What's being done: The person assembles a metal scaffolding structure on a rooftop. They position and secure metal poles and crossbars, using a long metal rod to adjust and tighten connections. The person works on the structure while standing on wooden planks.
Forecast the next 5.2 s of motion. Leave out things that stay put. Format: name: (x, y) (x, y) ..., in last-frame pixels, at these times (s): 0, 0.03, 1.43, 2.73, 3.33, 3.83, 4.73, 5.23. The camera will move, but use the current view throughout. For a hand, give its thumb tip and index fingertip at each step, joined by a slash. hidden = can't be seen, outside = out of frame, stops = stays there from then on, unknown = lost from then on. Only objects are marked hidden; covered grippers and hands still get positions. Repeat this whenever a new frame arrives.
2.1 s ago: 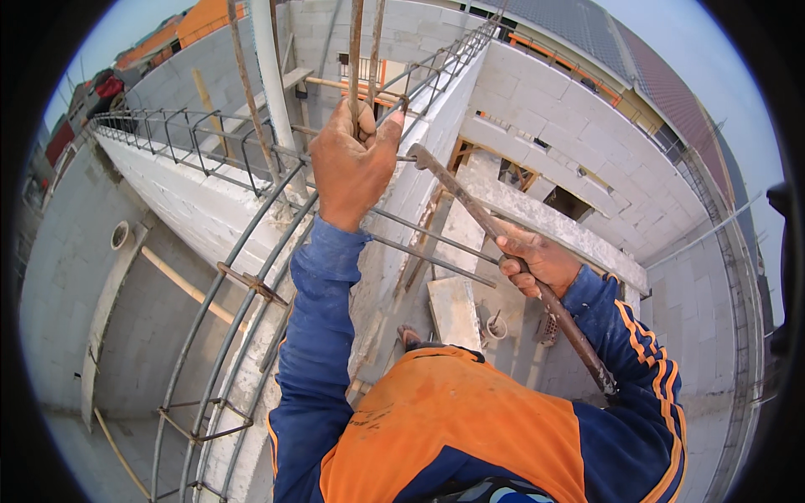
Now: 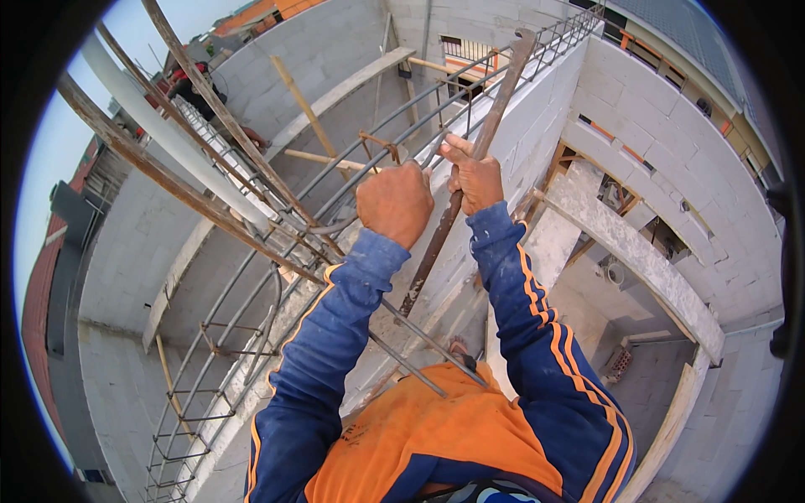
rusty metal rebar bending rod: (468, 176) (467, 176) (477, 179) (473, 298) (481, 292) (505, 294) (504, 286) (502, 241)
grey steel rebar with bent end: (332, 230) (332, 230) hidden hidden hidden (349, 225) hidden hidden
left hand: (428, 179)/(410, 184) (429, 178)/(411, 178) (441, 145)/(417, 137) (441, 162)/(397, 151) (440, 160)/(406, 135) (436, 161)/(415, 132) (433, 166)/(406, 137) (435, 167)/(405, 139)
right hand: (445, 145)/(447, 139) (445, 142)/(447, 137) (465, 133)/(458, 127) (480, 329)/(500, 326) (474, 313)/(500, 313) (490, 311)/(514, 296) (477, 283)/(493, 292) (474, 243)/(491, 248)

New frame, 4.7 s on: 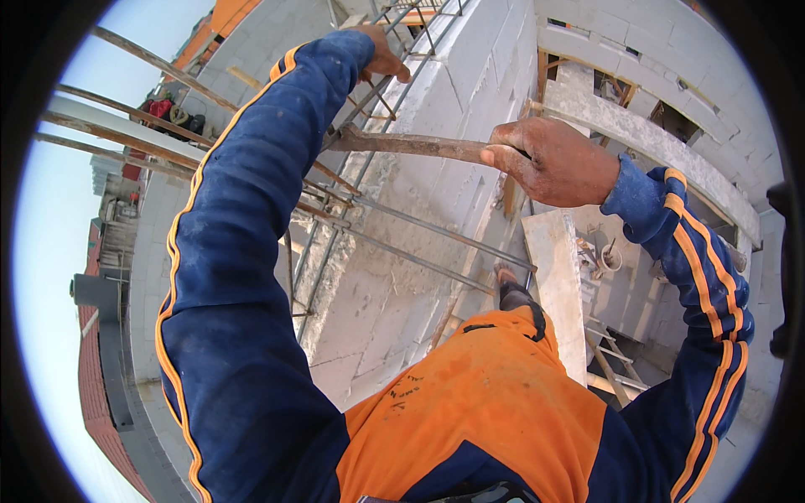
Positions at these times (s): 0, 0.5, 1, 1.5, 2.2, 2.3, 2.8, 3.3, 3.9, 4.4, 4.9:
rusty metal rebar bending rod: (516, 156) (498, 118) (501, 100) (510, 107) (510, 95) (510, 98) (496, 103) (483, 102) (463, 108) (463, 96) (469, 92)
grey steel rebar with bent end: hidden hidden hidden (311, 150) (345, 140) (342, 142) (334, 147) (320, 157) (301, 170) (312, 155) (314, 139)
left hand: (407, 80)/(371, 66) (409, 81)/(371, 68) (489, 91)/(458, 84) (511, 124)/(458, 119) (298, 167)/(259, 182) (304, 175)/(256, 188) (323, 168)/(287, 155) (310, 179)/(289, 156) (302, 179)/(284, 159) (306, 177)/(290, 155) (319, 186)/(281, 229)
right hand: (484, 158)/(508, 170) (468, 124)/(492, 133) (479, 124)/(492, 120) (588, 88)/(630, 74) (631, 67)/(631, 66) (626, 71)/(629, 72) (613, 76)/(613, 73) (597, 70)/(597, 68) (579, 78)/(581, 77) (569, 68)/(571, 70) (577, 77)/(579, 75)

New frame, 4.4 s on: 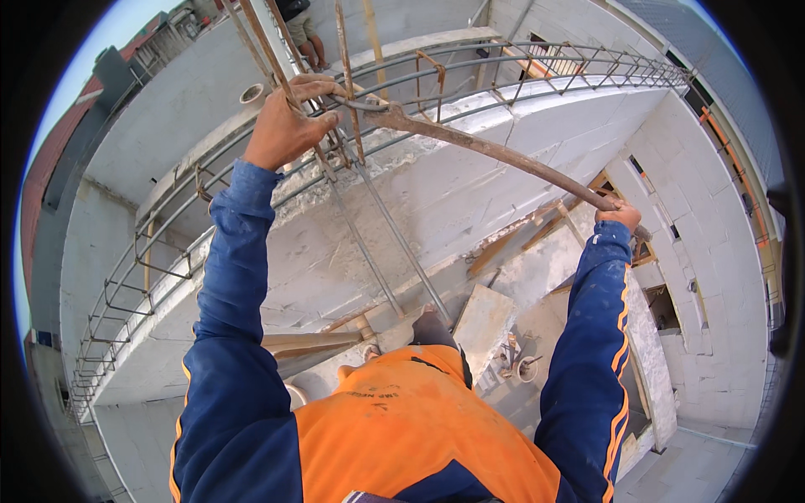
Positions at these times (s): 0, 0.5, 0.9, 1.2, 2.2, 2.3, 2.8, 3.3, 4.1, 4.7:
rusty metal rebar bending rod: (509, 156) (516, 157) (509, 149) (500, 147) (470, 138) (478, 140) (462, 140) (455, 135) (440, 126) (449, 126)
grey steel rebar with bent end: (358, 106) (332, 106) (354, 111) (365, 111) (349, 107) (353, 106) (343, 105) (331, 106) stops
left hand: (336, 119)/(340, 93) (339, 134)/(286, 142) (329, 117)/(278, 116) (318, 113)/(271, 118) (311, 108)/(265, 120) (308, 108)/(267, 133) (305, 112)/(264, 127) (307, 108)/(259, 112) (315, 118)/(265, 135) (312, 110)/(268, 136)
right hand: (609, 202)/(609, 204) (609, 214)/(612, 213) (594, 201)/(595, 200) (580, 195)/(585, 188) (571, 166)/(564, 165) (580, 172)/(570, 171) (568, 171)/(559, 167) (552, 157)/(546, 153) (543, 147)/(538, 145) (544, 149)/(539, 142)

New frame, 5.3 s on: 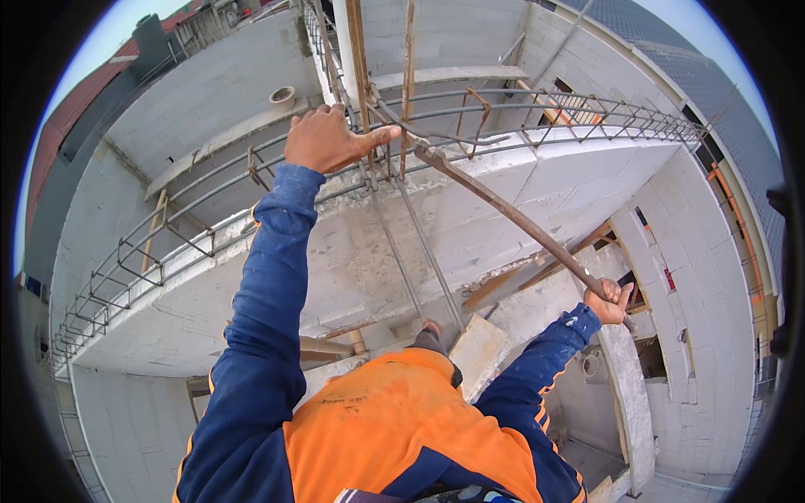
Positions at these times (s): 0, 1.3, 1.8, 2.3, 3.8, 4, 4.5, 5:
rusty metal rebar bending rod: (526, 224) (164, 154) (163, 131) (170, 120) (155, 150) (155, 149) (155, 163) (165, 179)
left hand: (396, 145)/(334, 114) (181, 181)/(206, 189) (191, 167)/(210, 188) (198, 167)/(219, 173) (187, 175)/(207, 192) (185, 175)/(207, 195) (181, 179)/(203, 198) (195, 199)/(222, 205)
right hand: (628, 288)/(626, 286) (454, 134)/(477, 138) (442, 156)/(469, 141) (445, 135)/(463, 147) (487, 135)/(491, 124) (439, 94)/(444, 72) (414, 96)/(428, 71) (411, 147)/(437, 95)

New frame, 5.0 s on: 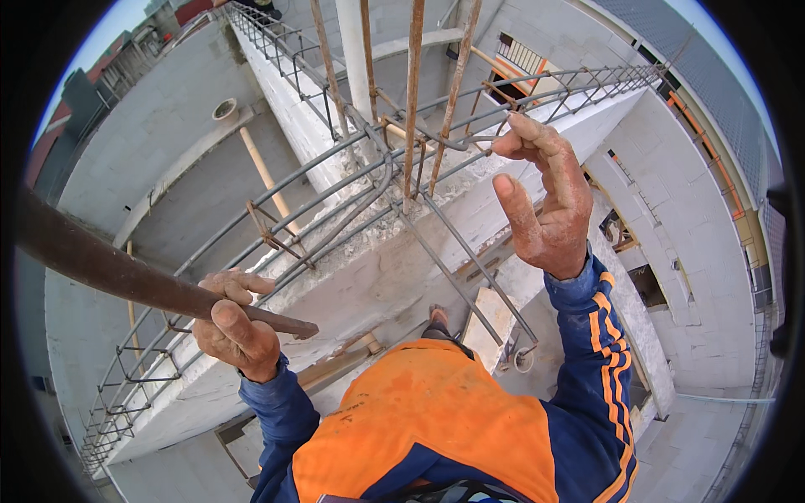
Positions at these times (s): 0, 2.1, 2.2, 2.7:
rusty metal rebar bending rod: (157, 289) (509, 383) (483, 388) (437, 428)
left hand: (216, 308)/(244, 291) (305, 188)/(286, 136) (307, 198)/(292, 157) (277, 173)/(262, 137)
right hand: (490, 184)/(513, 120) (483, 400)/(479, 401) (458, 414)/(454, 416) (422, 429)/(410, 444)

